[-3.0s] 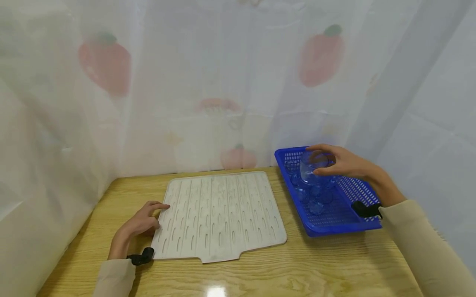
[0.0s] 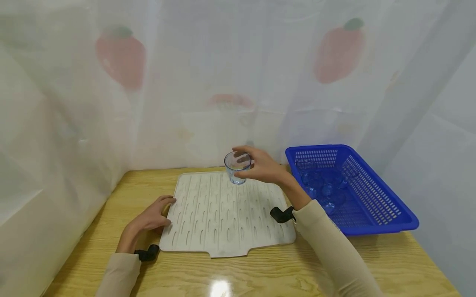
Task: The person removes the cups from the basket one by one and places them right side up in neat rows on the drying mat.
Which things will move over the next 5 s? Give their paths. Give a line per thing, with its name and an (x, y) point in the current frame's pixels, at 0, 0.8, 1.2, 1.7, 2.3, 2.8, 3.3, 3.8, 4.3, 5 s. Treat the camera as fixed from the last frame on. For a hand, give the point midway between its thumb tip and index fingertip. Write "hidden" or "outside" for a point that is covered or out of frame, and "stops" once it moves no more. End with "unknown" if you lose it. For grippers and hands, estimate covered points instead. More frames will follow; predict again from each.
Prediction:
clear blue glass cup: (237, 167) (212, 168) (201, 172) (194, 176) (192, 184) stops
right hand: (232, 162) (207, 162) (195, 166) (190, 171) (187, 179) (187, 180) (189, 180) (201, 171) (211, 166) (224, 170)

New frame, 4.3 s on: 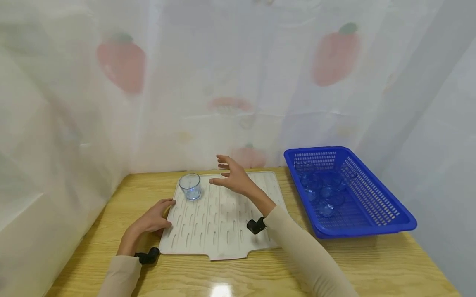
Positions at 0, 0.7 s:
right hand: (211, 169) (224, 172)

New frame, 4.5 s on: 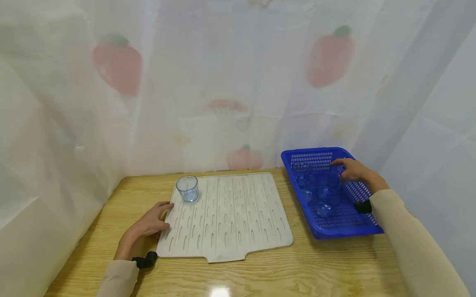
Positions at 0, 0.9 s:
clear blue glass cup: (338, 174) (341, 165)
right hand: (338, 174) (340, 160)

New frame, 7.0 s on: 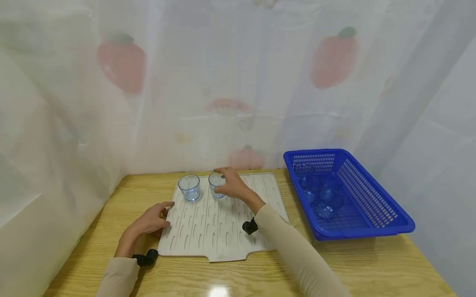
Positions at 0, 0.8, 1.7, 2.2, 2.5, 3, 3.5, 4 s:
right hand: (213, 180) (208, 182) (212, 181) (215, 180) (216, 178) (221, 172) (231, 161) (253, 160)

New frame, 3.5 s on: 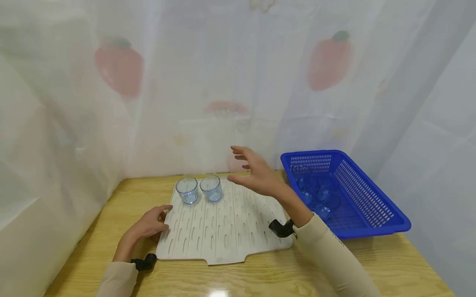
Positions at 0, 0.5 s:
right hand: (228, 163) (251, 161)

